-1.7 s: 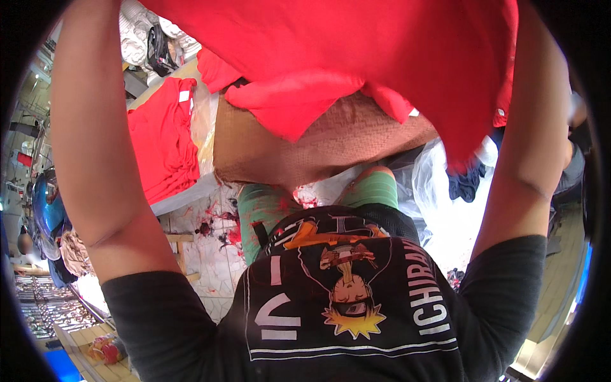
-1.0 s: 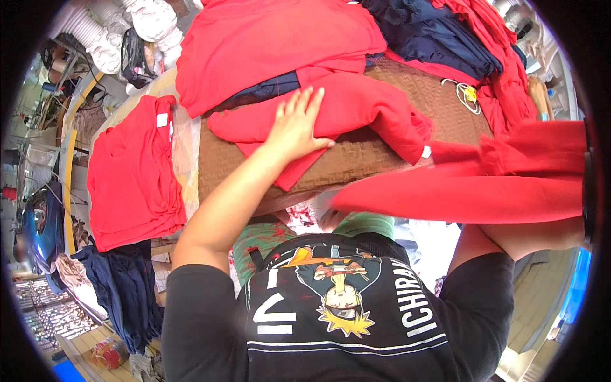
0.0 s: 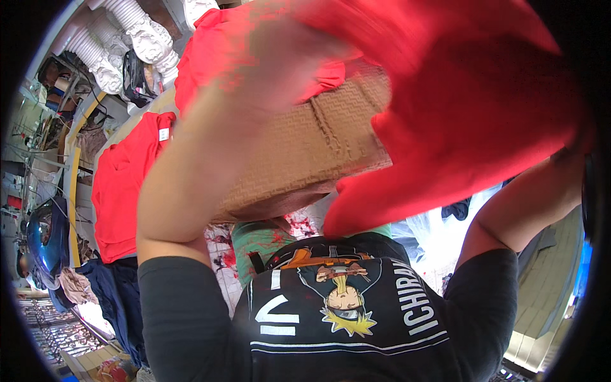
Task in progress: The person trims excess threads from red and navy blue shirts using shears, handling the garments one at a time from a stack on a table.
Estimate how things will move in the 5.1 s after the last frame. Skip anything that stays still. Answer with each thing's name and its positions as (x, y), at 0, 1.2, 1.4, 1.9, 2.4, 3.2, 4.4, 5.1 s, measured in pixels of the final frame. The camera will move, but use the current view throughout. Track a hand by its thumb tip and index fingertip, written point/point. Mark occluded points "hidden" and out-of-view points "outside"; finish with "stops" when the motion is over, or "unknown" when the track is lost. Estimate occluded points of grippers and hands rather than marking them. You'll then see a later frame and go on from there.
red T-shirt with logo tag: (463, 105) (340, 111) (317, 108) (306, 102) (307, 89) (289, 128) (280, 135) (278, 131)
thread snips with yellow-green handle: hidden (426, 110) (443, 120) (432, 140) (407, 127) (392, 160) (330, 156) (333, 149)
left hand: outside (394, 169)/(395, 154) (379, 154)/(376, 148) (385, 156)/(386, 149) (386, 124)/(387, 121) (244, 140)/(240, 132) (309, 168)/(304, 153) (298, 165)/(295, 152)
right hand: (406, 63)/(406, 59) (415, 115)/(421, 109) (429, 122)/(434, 118) (423, 144)/(423, 133) (397, 131)/(403, 124) (381, 169)/(385, 151) (323, 162)/(325, 152) (329, 157)/(325, 148)

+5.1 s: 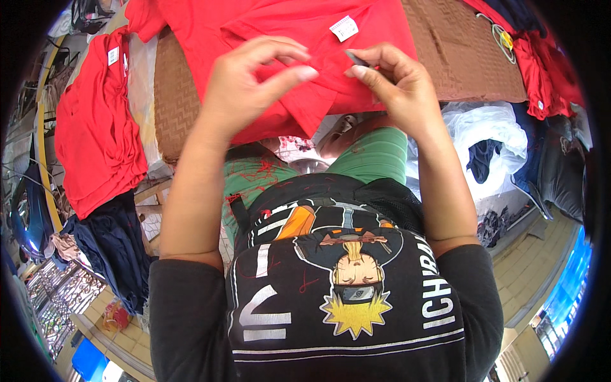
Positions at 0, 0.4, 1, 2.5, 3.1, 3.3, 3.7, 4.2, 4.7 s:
red T-shirt with logo tag: (277, 24) (280, 33) (280, 33) (280, 31) (279, 27) (276, 26) (279, 37) (291, 36) (303, 29)
thread snips with yellow-green handle: (363, 62) (352, 75) (351, 76) (348, 75) (330, 71) (318, 66) (362, 83) (415, 95) (439, 73)
left hand: (305, 77)/(303, 56) (331, 88)/(316, 63) (306, 63)/(303, 57) (306, 60)/(303, 56) (298, 47)/(301, 53) (301, 53)/(303, 62) (307, 84)/(288, 78) (303, 110)/(299, 89) (277, 38)/(269, 36)
right hand: (354, 71)/(350, 57) (340, 79)/(338, 70) (341, 80)/(338, 69) (338, 79)/(334, 67) (326, 77)/(329, 66) (317, 74)/(325, 64) (355, 89)/(359, 69) (424, 98)/(410, 82) (420, 77)/(419, 73)

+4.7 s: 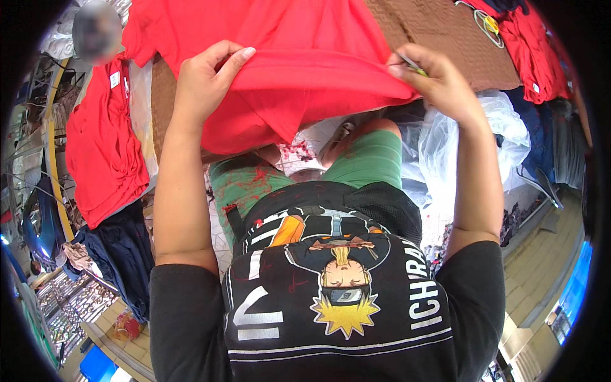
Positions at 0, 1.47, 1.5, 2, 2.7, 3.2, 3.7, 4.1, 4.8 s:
red T-shirt with logo tag: (272, 43) (255, 36) (255, 36) (253, 36) (258, 34) (251, 33) (248, 37) (255, 51) outside
thread snips with yellow-green handle: (411, 65) (351, 60) (352, 60) (352, 60) (334, 70) (338, 73) (328, 74) (347, 43) (317, 65)
left hand: (250, 55)/(245, 54) (308, 71)/(309, 63) (310, 71)/(309, 63) (269, 70)/(266, 91) (303, 74)/(300, 65) (297, 59)/(299, 60) (296, 57)/(301, 58) (185, 79)/(236, 112) (269, 71)/(262, 48)
right hand: (391, 72)/(392, 69) (339, 65)/(344, 49) (339, 65)/(344, 49) (341, 65)/(344, 50) (327, 74)/(325, 64) (330, 77)/(327, 66) (326, 79)/(324, 68) (344, 54)/(343, 42) (307, 76)/(309, 59)

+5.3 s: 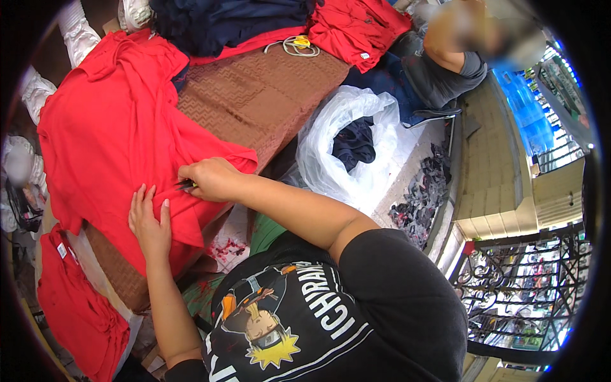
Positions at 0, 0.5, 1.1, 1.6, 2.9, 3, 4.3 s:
red T-shirt with logo tag: (124, 153) (136, 162) (127, 189) (140, 171) (152, 182) stops
thread snips with yellow-green handle: (186, 184) (305, 100) (228, 114) (257, 60) (162, 213) (162, 214) (208, 100)
left hand: (163, 202)/(150, 188) (252, 269)/(252, 240) (279, 258)/(280, 235) (96, 188)/(86, 181) (168, 242)/(159, 236) (168, 242)/(159, 235) (165, 253)/(158, 246)
right hand: (191, 192)/(184, 182) (296, 103)/(301, 93) (221, 120)/(224, 104) (248, 68)/(248, 59) (161, 217)/(157, 211) (162, 217)/(158, 211) (205, 117)/(194, 101)

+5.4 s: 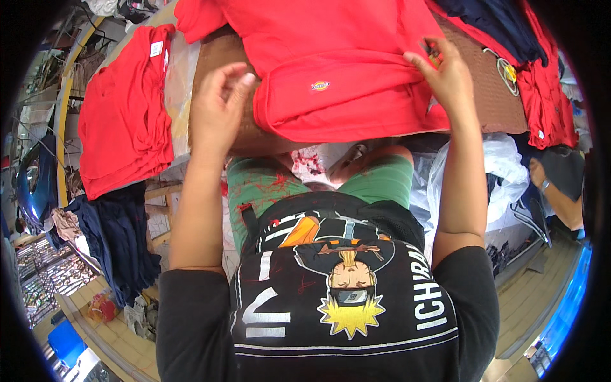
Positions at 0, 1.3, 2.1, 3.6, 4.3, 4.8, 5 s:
red T-shirt with logo tag: (339, 57) (352, 54) (350, 50) outside (245, 77) (254, 74) (254, 74)
thread snips with yellow-green handle: (433, 57) (330, 85) (340, 68) outside (365, 77) (354, 93) (356, 91)
left hand: (252, 77)/(248, 71) (300, 109)/(300, 92) (184, 101)/(256, 116) (151, 109)/(154, 99) (332, 98)/(326, 81) (327, 87)/(324, 83) (329, 103)/(326, 103)
right hand: (408, 49)/(425, 39) (326, 87)/(325, 80) (341, 75)/(340, 63) outside (353, 80)/(357, 63) (355, 97)/(351, 85) (356, 95)/(354, 81)

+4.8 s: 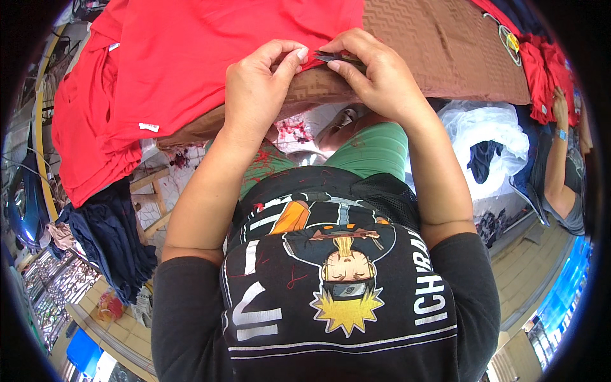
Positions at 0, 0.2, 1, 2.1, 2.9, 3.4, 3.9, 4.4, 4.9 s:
red T-shirt with logo tag: (215, 48) (215, 47) (220, 38) (233, 44) (235, 47) (234, 44) (221, 47) stops
thread snips with yellow-green handle: (336, 58) (339, 56) (380, 47) (421, 71) (403, 65) (405, 67) (414, 80) (406, 72) (405, 75)
left hand: (303, 52)/(300, 48) (304, 72)/(301, 72) (340, 52)/(358, 27) (374, 57)/(361, 55) (378, 72)/(375, 59) (383, 74)/(379, 66) (377, 66)/(368, 64) (379, 64)/(369, 64) (381, 69)/(372, 64)
right hand: (338, 62)/(332, 48) (339, 60)/(336, 44) (365, 54)/(368, 32) (420, 77)/(415, 63) (385, 66)/(386, 62) (392, 69)/(396, 56) (407, 86)/(407, 80) (402, 80)/(405, 72) (391, 84)/(397, 78)

